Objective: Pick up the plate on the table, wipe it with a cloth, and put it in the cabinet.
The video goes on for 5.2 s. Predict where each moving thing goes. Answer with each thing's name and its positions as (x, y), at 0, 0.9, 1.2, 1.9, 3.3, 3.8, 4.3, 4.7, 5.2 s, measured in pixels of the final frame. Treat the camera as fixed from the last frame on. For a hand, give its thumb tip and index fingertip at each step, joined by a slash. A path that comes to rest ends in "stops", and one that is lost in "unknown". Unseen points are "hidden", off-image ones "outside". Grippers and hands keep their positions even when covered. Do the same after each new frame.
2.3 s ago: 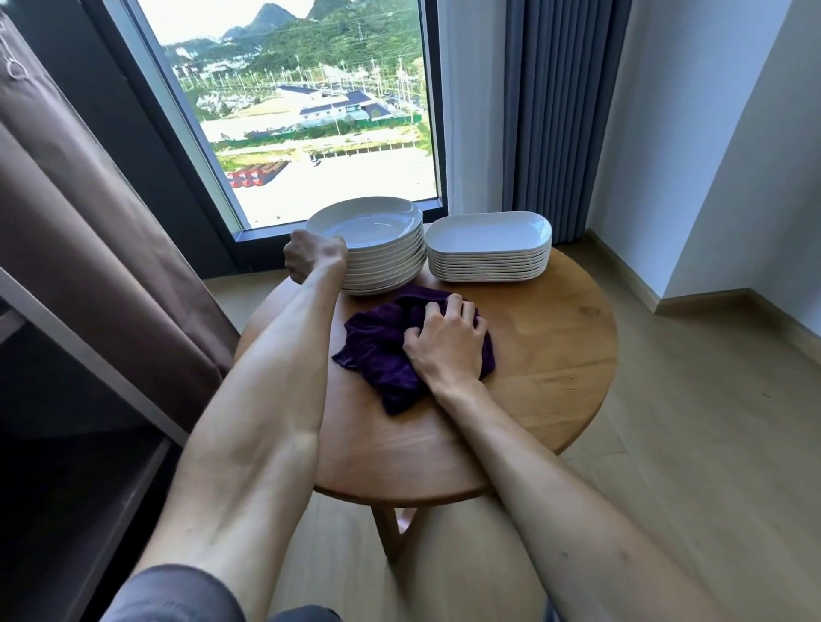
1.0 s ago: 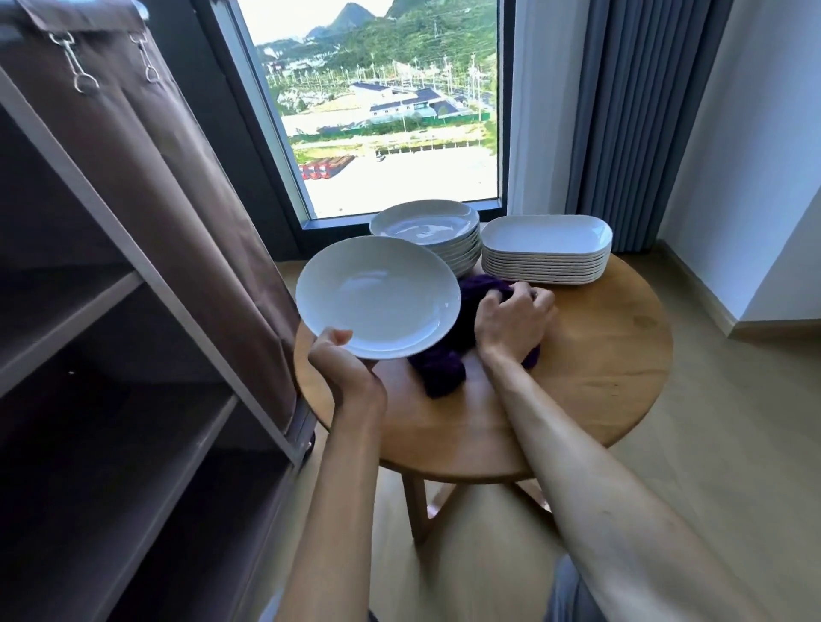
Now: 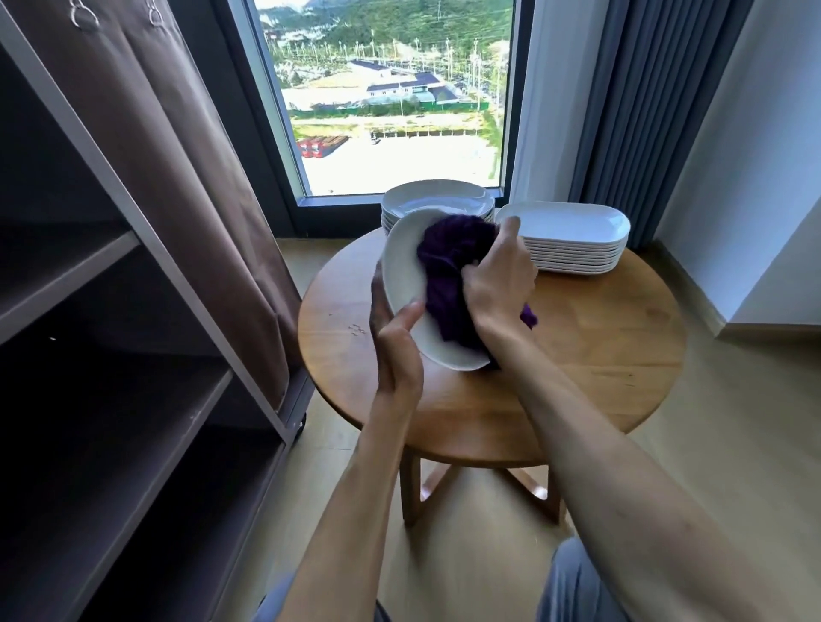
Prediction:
round white plate: (443, 290) (399, 307) (420, 299) (408, 284) (397, 289) (406, 285) (414, 280) (443, 301) (397, 284)
purple cloth: (462, 276) (444, 315) (439, 275) (415, 324) (454, 317) (448, 305) (464, 384) (459, 288) (517, 303)
left hand: (419, 302)/(400, 265) (367, 311)/(376, 293) (396, 296)/(385, 267) (370, 324)/(382, 296) (381, 296)/(365, 282) unknown
right hand: (486, 264)/(492, 240) (421, 293)/(440, 293) (402, 235)/(415, 228) (386, 321)/(400, 317) (449, 288)/(462, 281) (410, 249)/(435, 260) (420, 343)/(447, 341) (446, 236)/(461, 236) (497, 214)/(518, 191)

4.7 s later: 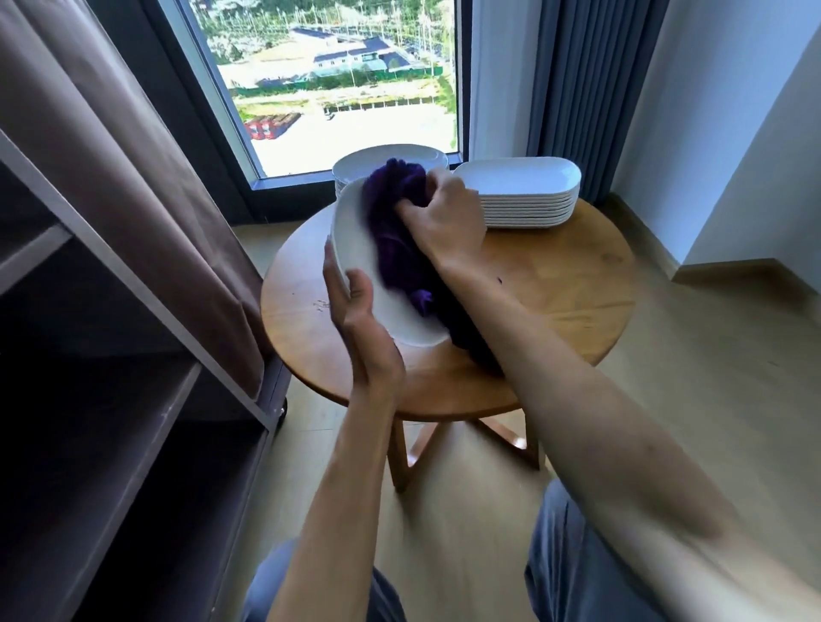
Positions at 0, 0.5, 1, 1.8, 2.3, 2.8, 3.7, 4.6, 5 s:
round white plate: (400, 263) (353, 251) (339, 247) (364, 223) (410, 244) (413, 270) (423, 278) (418, 250) (402, 230)
purple cloth: (417, 250) (473, 258) (434, 276) (443, 265) (435, 167) (469, 217) (476, 211) (501, 248) (502, 219)
left hand: (354, 261)/(334, 243) (288, 288)/(300, 262) (300, 280)/(307, 264) (404, 281)/(387, 281) (403, 246)/(392, 225) (363, 283)/(373, 251) (379, 237)/(388, 234) (361, 203)/(388, 203) (367, 212)/(374, 195)
right hand: (398, 198)/(414, 198) (444, 169)/(463, 144) (400, 247)/(412, 258) (425, 220)/(420, 217) (456, 108)/(438, 169) (451, 147)/(476, 197) (434, 155)/(454, 202) (488, 154)/(477, 196) (517, 185)/(479, 202)

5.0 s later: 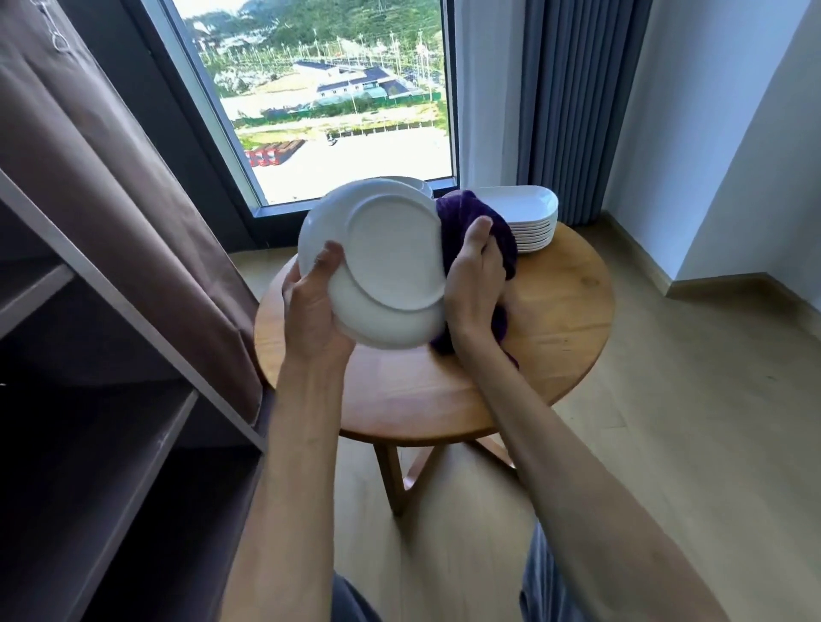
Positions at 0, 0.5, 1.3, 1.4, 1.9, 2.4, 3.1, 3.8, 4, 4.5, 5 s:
round white plate: (381, 263) (382, 250) (406, 309) (396, 304) (369, 256) (369, 260) (379, 270) (351, 254) (341, 253) (183, 271) outside
purple cloth: (476, 250) (424, 239) (437, 247) (444, 258) (443, 288) (428, 250) (443, 326) (459, 315) stops
left hand: (347, 248)/(354, 232) (317, 219)/(360, 225) (383, 295)/(384, 270) (369, 295)/(370, 271) (355, 228)/(360, 223) (346, 240)/(351, 228) (415, 283)/(412, 282) (393, 291)/(402, 267) (361, 297)/(273, 233) (192, 327)/(116, 301) outside
right hand: (487, 219)/(455, 234) (392, 247)/(381, 266) (408, 196)/(394, 222) (430, 209)/(412, 224) (422, 287)/(400, 310) (410, 226)/(403, 251) (445, 236)/(448, 255) (406, 243)/(403, 230) (403, 253)/(404, 226) (292, 254)/(293, 235) outside

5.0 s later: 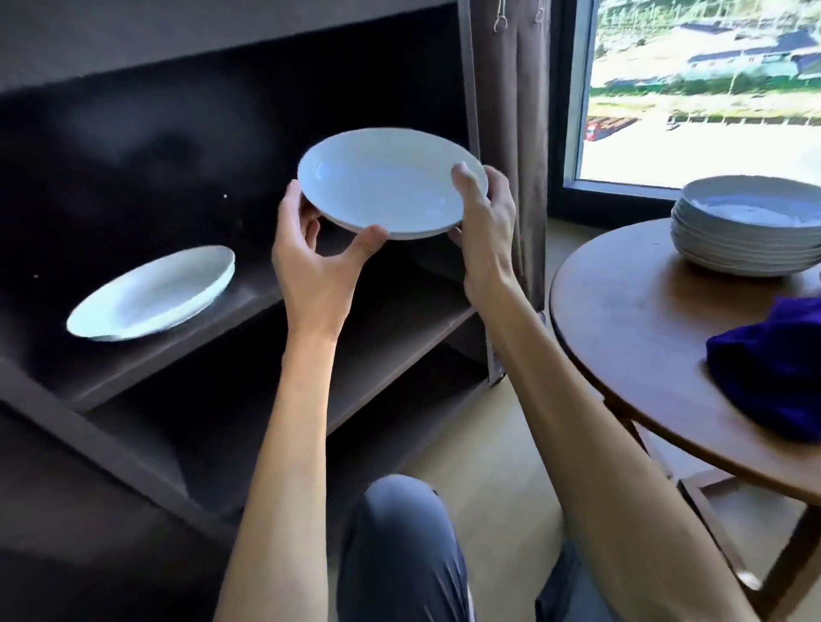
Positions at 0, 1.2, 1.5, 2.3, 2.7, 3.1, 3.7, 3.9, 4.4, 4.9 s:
round white plate: (391, 182) (122, 276) (137, 279) (140, 284) hidden hidden hidden hidden hidden hidden
round white plate: (754, 204) (754, 204) (754, 204) (754, 204) (754, 204) (754, 204) (754, 204) (751, 201) (749, 202) (737, 204)
left hand: (387, 219)/(317, 185) (134, 293)/(56, 311) (141, 294)/(77, 312) (292, 227)/(300, 228) (589, 227)/(599, 230) (717, 261)/(714, 242) (723, 207)/(701, 228) (752, 192)/(715, 214) (721, 208)/(698, 207) (707, 201)/(714, 204)
right hand: (455, 169)/(462, 170) (202, 262)/(197, 249) (220, 259)/(229, 243) (366, 201)/(359, 187) (685, 233)/(681, 228) (817, 330)/outside (803, 340)/outside (801, 338)/outside (808, 333)/outside (809, 336)/outside

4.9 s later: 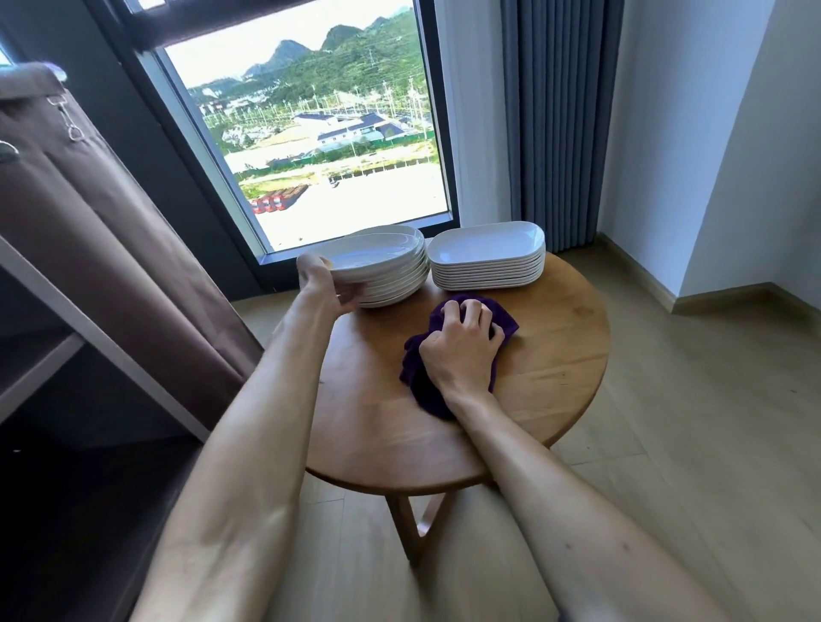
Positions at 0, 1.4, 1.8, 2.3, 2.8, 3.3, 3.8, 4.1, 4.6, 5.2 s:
round white plate: (359, 255) (338, 352) (340, 317) (360, 325) (373, 326) (374, 317) (379, 323) (351, 284) (345, 326) (352, 314)
purple cloth: (452, 353) (381, 350) (391, 319) (403, 299) (389, 284) (360, 309) (379, 318) (356, 334) (411, 389) (392, 397)
left hand: (329, 267)/(335, 267) (330, 403)/(313, 377) (333, 374)/(299, 344) (316, 365)/(295, 338) (338, 387)/(329, 343) (335, 326)/(328, 296) (347, 355)/(327, 290) (297, 280)/(316, 277) (306, 334)/(311, 321) (309, 328)/(341, 336)
right hand: (445, 339)/(448, 319) (349, 378)/(410, 307) (371, 329)/(394, 318) (390, 308)/(412, 291) (387, 288)/(427, 223) (326, 312)/(329, 303) (370, 275)/(386, 253) (312, 300)/(310, 312) (391, 337)/(398, 330) (342, 355)/(347, 370)

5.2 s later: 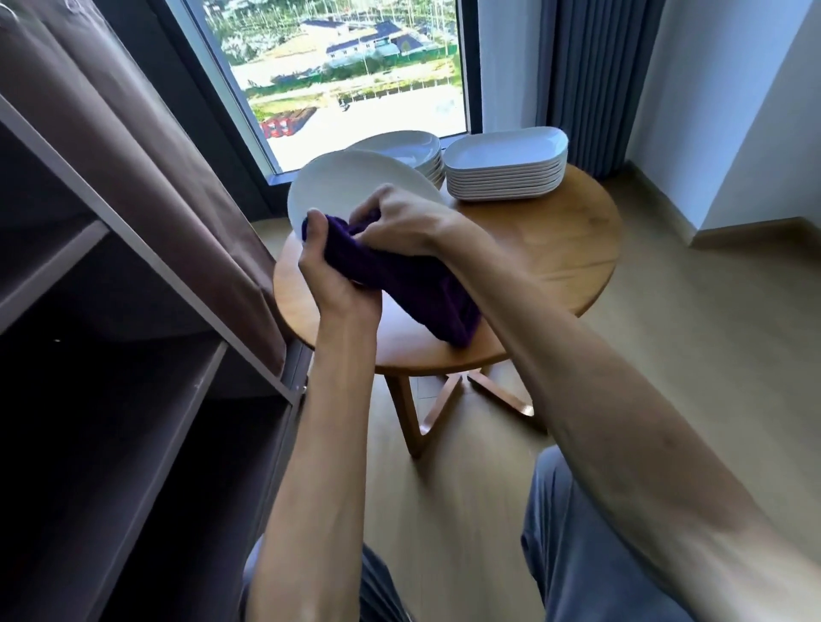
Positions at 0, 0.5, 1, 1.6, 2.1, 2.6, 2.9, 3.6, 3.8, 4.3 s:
round white plate: (366, 214) (382, 256) (372, 200) (407, 234) (373, 216) (397, 247) (366, 225) (344, 255) (329, 258) (332, 236)
purple cloth: (404, 273) (444, 287) (406, 248) (450, 256) (421, 275) (418, 240) (401, 271) (456, 216) (464, 218) (398, 246)
left hand: (325, 211)/(356, 222) (341, 240)/(345, 226) (339, 172)/(352, 190) (367, 206)/(351, 189) (326, 196)/(348, 204) (351, 221)/(349, 209) (321, 202)/(348, 208) (290, 250)/(304, 239) (273, 256)/(290, 242) (283, 250)/(302, 236)
right hand: (357, 240)/(361, 253) (429, 228)/(438, 222) (355, 212)/(348, 224) (434, 200)/(441, 199) (373, 247)/(392, 256) (388, 191)/(400, 197) (341, 239)/(341, 248) (471, 138)/(466, 155) (480, 123)/(476, 141) (382, 218)/(410, 206)

